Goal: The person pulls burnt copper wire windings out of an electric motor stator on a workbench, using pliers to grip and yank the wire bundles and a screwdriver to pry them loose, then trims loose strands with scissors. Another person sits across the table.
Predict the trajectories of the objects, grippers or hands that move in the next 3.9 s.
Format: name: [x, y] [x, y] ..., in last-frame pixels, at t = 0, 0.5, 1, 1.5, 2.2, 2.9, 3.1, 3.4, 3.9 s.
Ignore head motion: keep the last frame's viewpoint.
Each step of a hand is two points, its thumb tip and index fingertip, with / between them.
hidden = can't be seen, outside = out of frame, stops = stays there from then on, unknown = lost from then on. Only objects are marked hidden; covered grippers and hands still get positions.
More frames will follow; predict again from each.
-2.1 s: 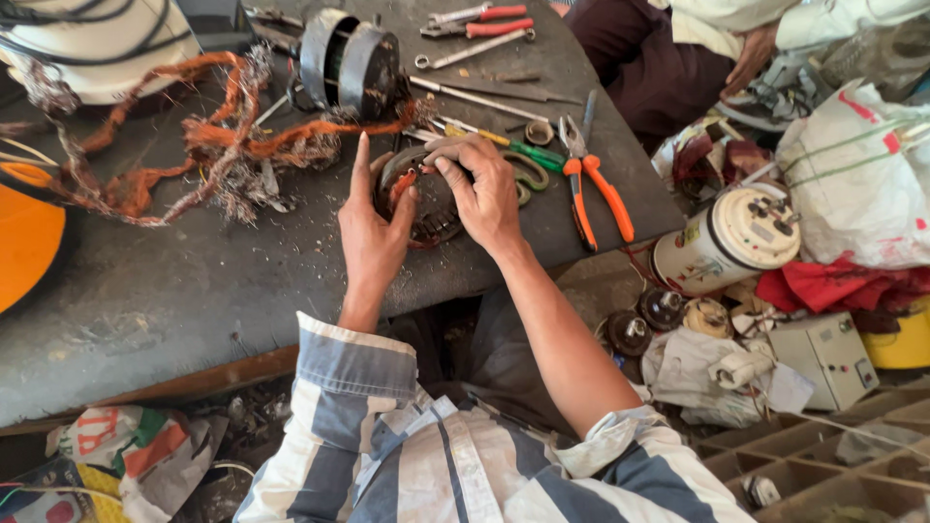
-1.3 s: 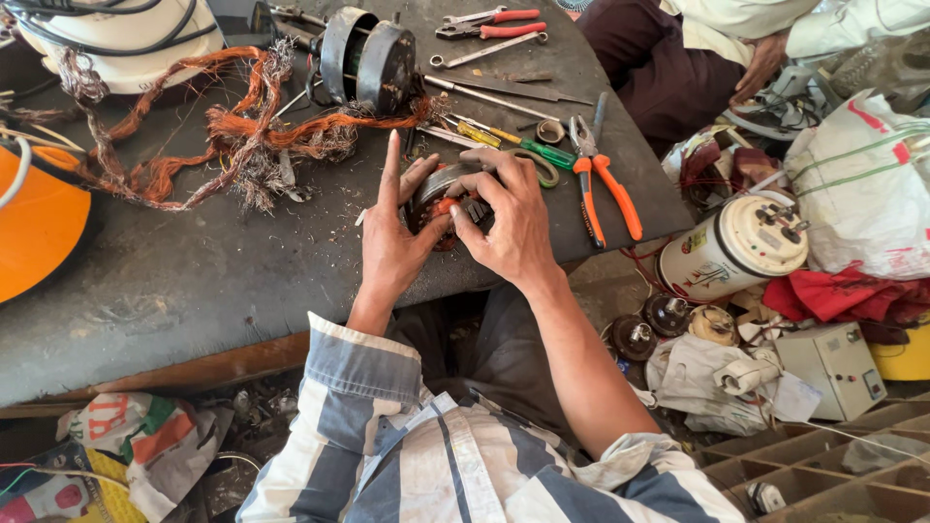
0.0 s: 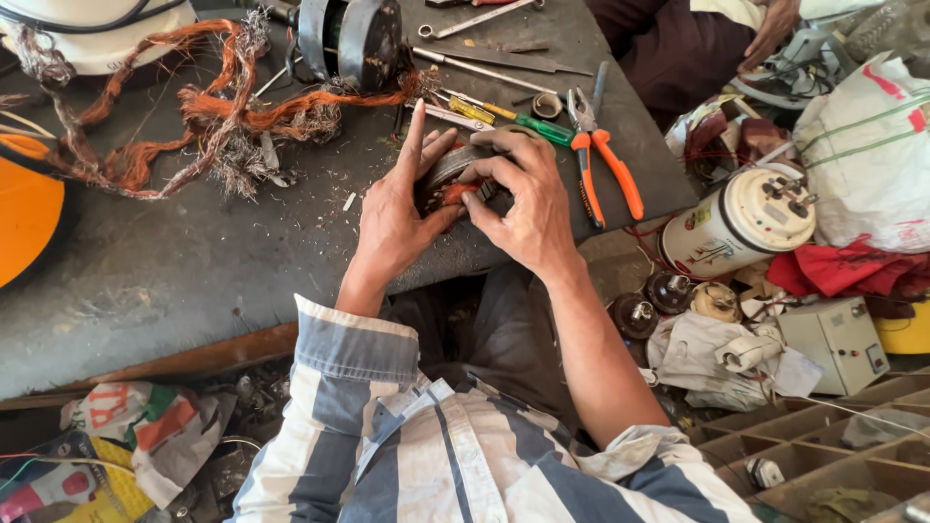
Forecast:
round motor stator with copper windings: [459, 182] [471, 180] [471, 183] [471, 177] [420, 192] [378, 202] [364, 201] [353, 195] [383, 216]
left hand: [463, 212]/[413, 100] [475, 213]/[431, 102] [479, 215]/[435, 103] [472, 210]/[439, 95] [402, 231]/[328, 131] [375, 253]/[292, 164] [376, 237]/[283, 151] [329, 212]/[274, 126] [367, 247]/[323, 143]
right hand: [469, 201]/[473, 177] [481, 202]/[485, 178] [484, 207]/[488, 182] [477, 202]/[465, 188] [470, 204]/[472, 156] [463, 218]/[444, 177] [463, 221]/[441, 187] [456, 227]/[439, 204] [449, 237]/[438, 218]

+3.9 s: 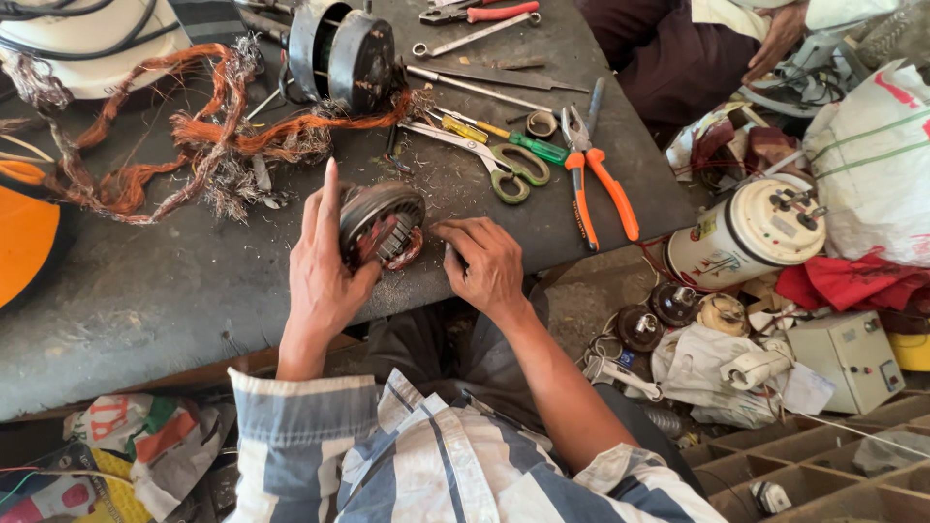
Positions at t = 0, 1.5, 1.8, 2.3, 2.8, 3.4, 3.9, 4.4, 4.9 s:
round motor stator with copper windings: [382, 228] [372, 231] [368, 235] [368, 228] [361, 231] [357, 231] [306, 238] [320, 232] [327, 237]
left hand: [367, 258]/[322, 157] [378, 274]/[308, 174] [379, 272]/[310, 176] [372, 264]/[307, 169] [376, 257]/[284, 179] [370, 263]/[287, 170] [319, 255]/[237, 175] [311, 247]/[240, 178] [319, 246]/[267, 175]
right hand: [450, 248]/[439, 229] [869, 31]/outside outside unknown

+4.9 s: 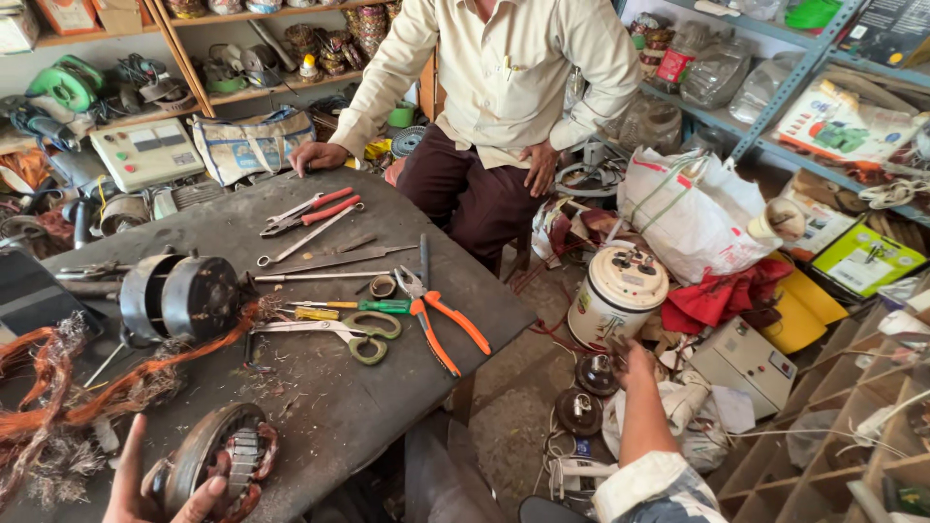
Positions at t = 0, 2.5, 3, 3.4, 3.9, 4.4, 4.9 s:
round motor stator with copper windings: [221, 463] [269, 431] [274, 420] [268, 421] [255, 438] [276, 422] [249, 433]
left hand: [212, 479]/[137, 424] [266, 409]/[240, 384] [272, 396]/[248, 373] [266, 399]/[241, 377] [251, 415]/[227, 390] [282, 396]/[254, 370] [232, 405]/[223, 385]

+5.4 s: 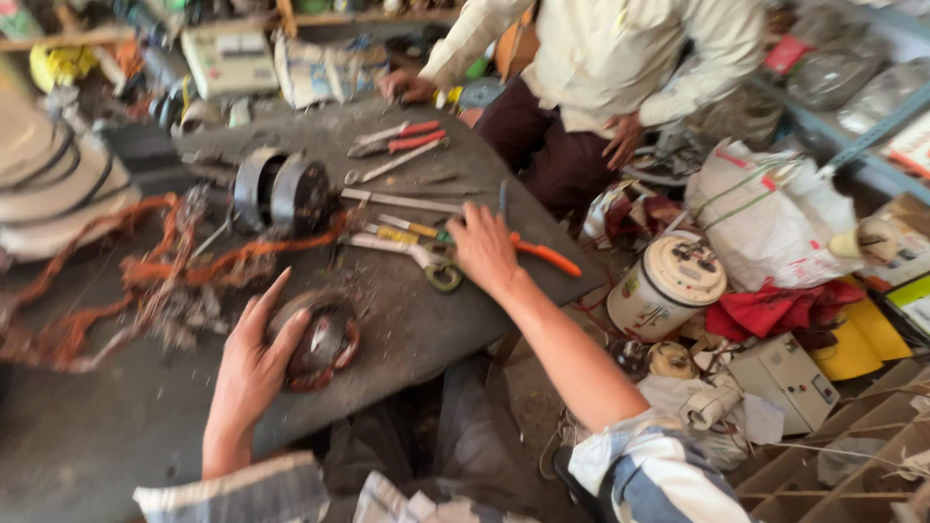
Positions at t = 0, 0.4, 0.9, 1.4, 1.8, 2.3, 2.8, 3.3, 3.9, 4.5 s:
round motor stator with copper windings: [315, 341] [316, 319] [307, 311] [297, 329] [316, 339] [347, 334] [318, 325] [318, 329] [334, 341] [376, 349]
green-handled screwdriver: [440, 235] [433, 235] [432, 238] [446, 304] [458, 396] [471, 413] [462, 418] [441, 408] [434, 411] [443, 441]
left hand: [305, 316]/[285, 270] [307, 292]/[290, 249] [302, 268]/[293, 236] [309, 305]/[294, 257] [326, 319]/[312, 288] [353, 310]/[339, 294] [298, 322]/[304, 273] [294, 324]/[310, 271] [358, 320]/[342, 279] [397, 334]/[373, 284]
right hand: [458, 244]/[453, 224] [460, 224]/[444, 212] [457, 227]/[443, 212] [478, 288]/[471, 268] [485, 394]/[476, 369] [493, 415]/[485, 390] [479, 425]/[471, 393] [460, 407]/[449, 388] [455, 405]/[438, 394] [457, 448]/[443, 421]

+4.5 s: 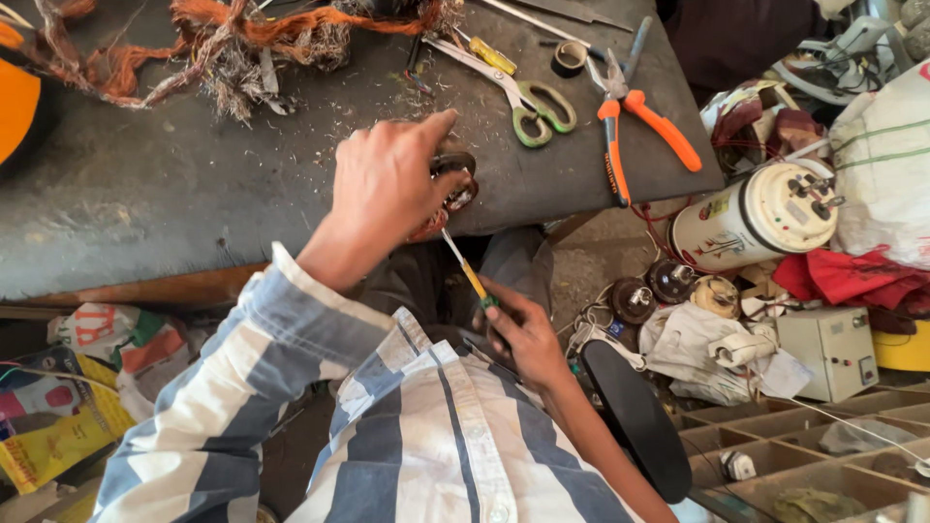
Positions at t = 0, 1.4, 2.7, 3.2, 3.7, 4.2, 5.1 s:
round motor stator with copper windings: [440, 189] [390, 149] [436, 177] [447, 184] [423, 169] [428, 170] [443, 174]
green-handled screwdriver: [487, 301] [498, 299] [444, 281] [448, 282] [563, 256] [525, 100] [525, 100]
left hand: [467, 180]/[456, 113] [405, 108]/[389, 72] [445, 152]/[427, 71] [455, 167]/[452, 70] [440, 141]/[422, 52] [423, 208]/[440, 52] [418, 202]/[461, 67]
right hand: [489, 310]/[480, 283] [498, 311]/[489, 270] [443, 296]/[436, 249] [454, 301]/[436, 253] [556, 278]/[557, 232] [486, 187]/[484, 160] [439, 217]/[436, 200]

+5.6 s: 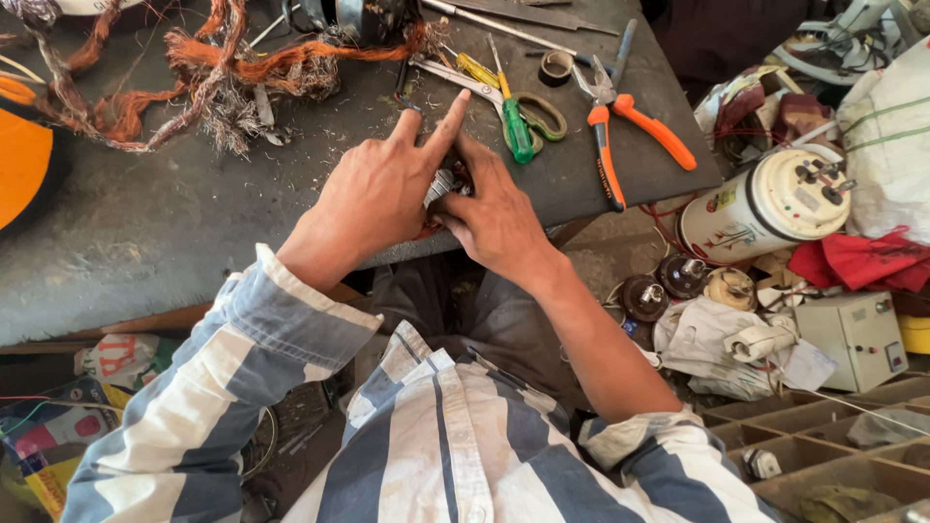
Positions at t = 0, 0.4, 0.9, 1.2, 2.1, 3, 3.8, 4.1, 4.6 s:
round motor stator with copper windings: [445, 186] [443, 184] [455, 188] [459, 184] [458, 193] [450, 193] [456, 189] [448, 161] [447, 166]
left hand: [427, 223]/[459, 87] [429, 224]/[458, 88] [437, 203]/[481, 91] [443, 217]/[483, 97] [434, 224]/[467, 115] [421, 231]/[447, 123] [426, 217]/[452, 119] [410, 176]/[450, 72] [405, 186]/[442, 75]
right hand: [443, 224]/[443, 208] [437, 227]/[436, 210] [442, 212]/[439, 184] [450, 227]/[445, 203] [451, 234]/[441, 210] [441, 228]/[441, 202] [441, 220]/[436, 204] [440, 181]/[442, 166] [437, 184]/[438, 172]

